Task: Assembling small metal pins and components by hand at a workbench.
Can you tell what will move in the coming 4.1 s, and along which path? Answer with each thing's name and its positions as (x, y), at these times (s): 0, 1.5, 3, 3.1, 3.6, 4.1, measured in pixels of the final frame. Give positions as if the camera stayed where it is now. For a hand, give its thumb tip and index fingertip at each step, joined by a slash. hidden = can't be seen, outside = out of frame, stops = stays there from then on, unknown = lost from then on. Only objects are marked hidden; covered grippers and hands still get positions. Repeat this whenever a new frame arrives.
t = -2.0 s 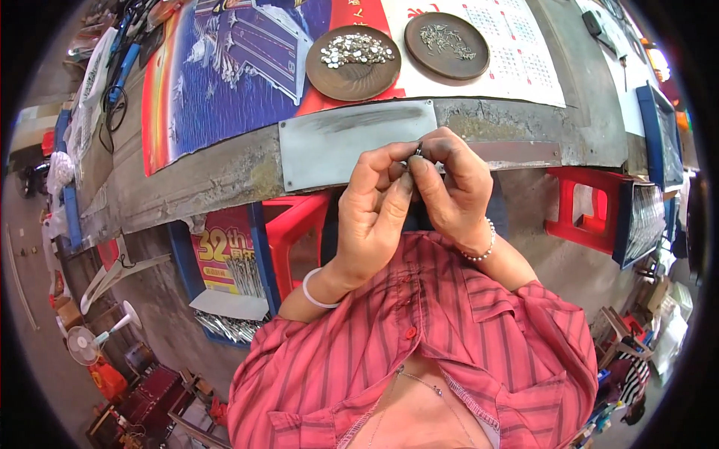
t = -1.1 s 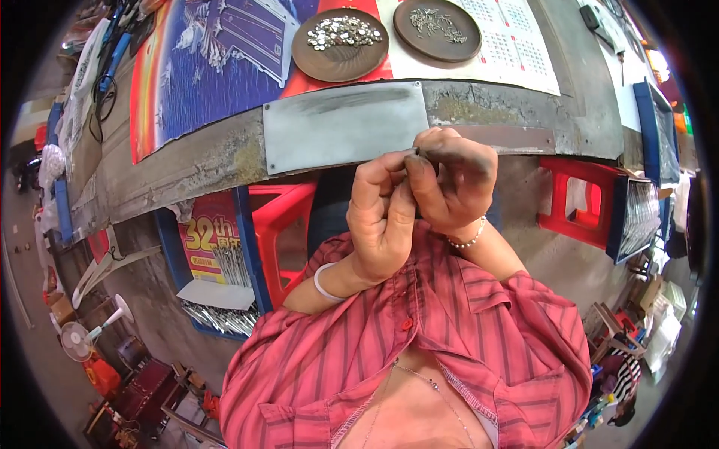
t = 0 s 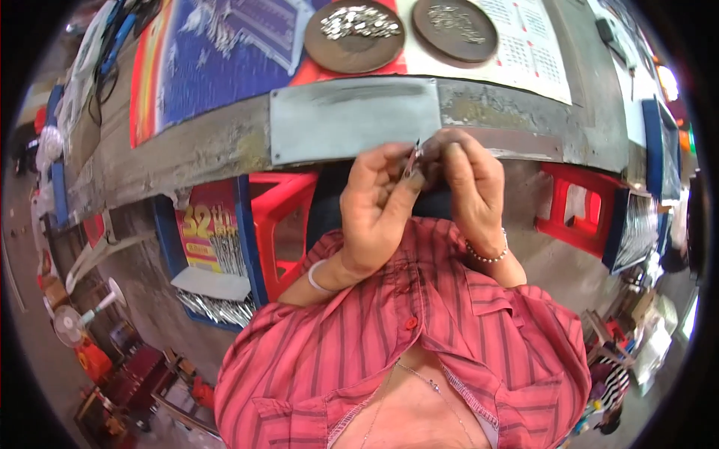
white wiping cloth: hidden (162, 210) (281, 261) (269, 259) (251, 239) (274, 233)
left hand: (411, 176)/(401, 140) (222, 237)/(218, 231) (255, 227)/(247, 215) (250, 228)/(236, 217) (222, 229)/(214, 216) (272, 229)/(283, 219)
right hand: (435, 152)/(426, 157) (259, 235)/(274, 220) (261, 241)/(279, 233) (264, 254)/(277, 236) (273, 240)/(285, 239) (272, 227)/(279, 209)

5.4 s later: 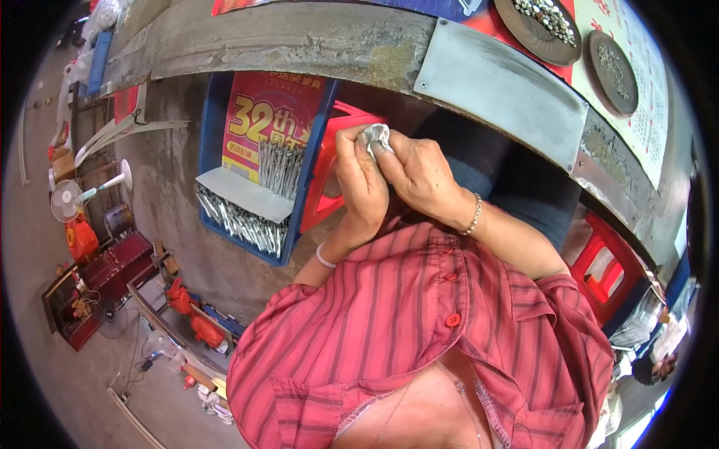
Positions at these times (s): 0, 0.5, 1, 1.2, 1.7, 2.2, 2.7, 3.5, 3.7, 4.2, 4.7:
white wiping cloth: (375, 139) (378, 145) (372, 152) (328, 145) (371, 153) (359, 145) (338, 125) (256, 98) (246, 79) (246, 79) hidden
left hand: (362, 140)/(372, 131) (364, 144)/(371, 140) (350, 149)/(361, 144) (304, 146)/(316, 138) (361, 153)/(367, 146) (354, 151)/(344, 142) (337, 134)/(334, 132) (253, 98)/(249, 97) (258, 81)/(252, 76) (216, 97)/(200, 90) outside
right hand: (374, 153)/(386, 149) (383, 123)/(384, 152) (397, 126)/(381, 164) (504, 131)/(428, 190) (375, 151)/(384, 153) (360, 230)/(353, 144) (391, 265)/(355, 146) (527, 146)/(390, 151) (501, 186)/(455, 172) (568, 205)/(552, 190) (639, 183)/(636, 176)

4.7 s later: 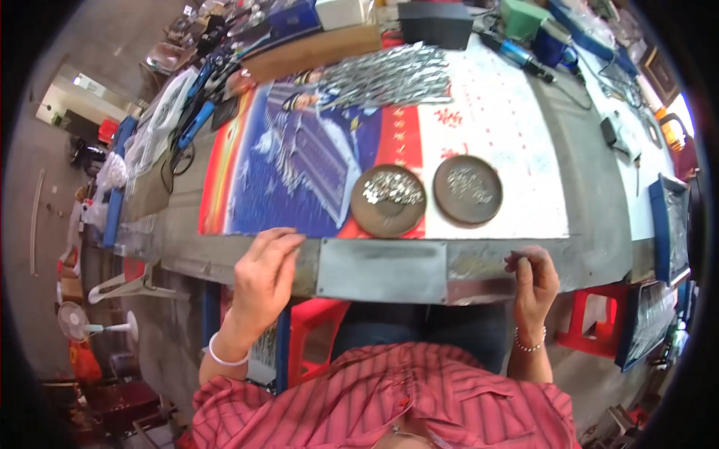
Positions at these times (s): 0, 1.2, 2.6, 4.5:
small bunch of metal strips: hidden hidden (422, 108) (432, 136)
left hand: (289, 250)/(296, 237) (361, 111)/(358, 99) (398, 120)/(406, 108) (420, 126)/(416, 117)
right hand: (520, 261)/(515, 259) (505, 268)/(511, 263) (499, 263)/(506, 259) (500, 264)/(506, 259)

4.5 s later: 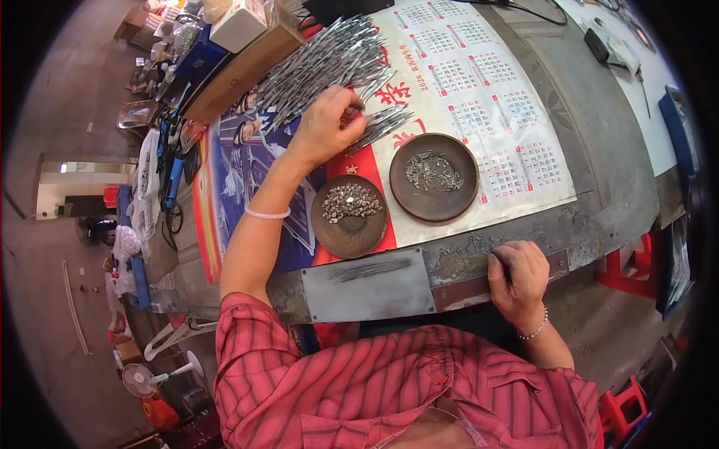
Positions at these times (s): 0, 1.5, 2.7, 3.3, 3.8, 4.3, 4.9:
slim metal tweezer-like piece: hidden (350, 82) (400, 355) (384, 344) (392, 332) (389, 338) (385, 334)
left hand: (365, 117)/(358, 108) (340, 111)/(333, 106) (385, 371)/(400, 346) (382, 358)/(391, 350) (388, 352)/(395, 332) (385, 354)/(397, 334) (379, 345)/(391, 331)
right hand: (494, 256)/(498, 251) (493, 253)/(499, 251) (475, 211)/(475, 195) (440, 163)/(445, 150) (441, 154)/(451, 146) (441, 156)/(456, 152) (438, 152)/(457, 170)

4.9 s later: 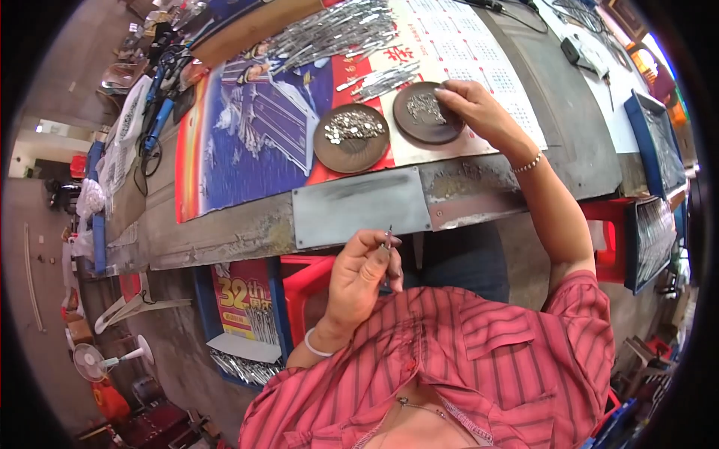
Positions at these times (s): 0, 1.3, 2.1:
slim metal tweezer-like piece: (388, 241) (423, 266) (391, 260)
left hand: (382, 252)/(393, 240) (416, 271)/(408, 260) (379, 258)/(375, 257)
right hand: (437, 92)/(450, 110) (415, 251)/(431, 266) (388, 256)/(410, 263)

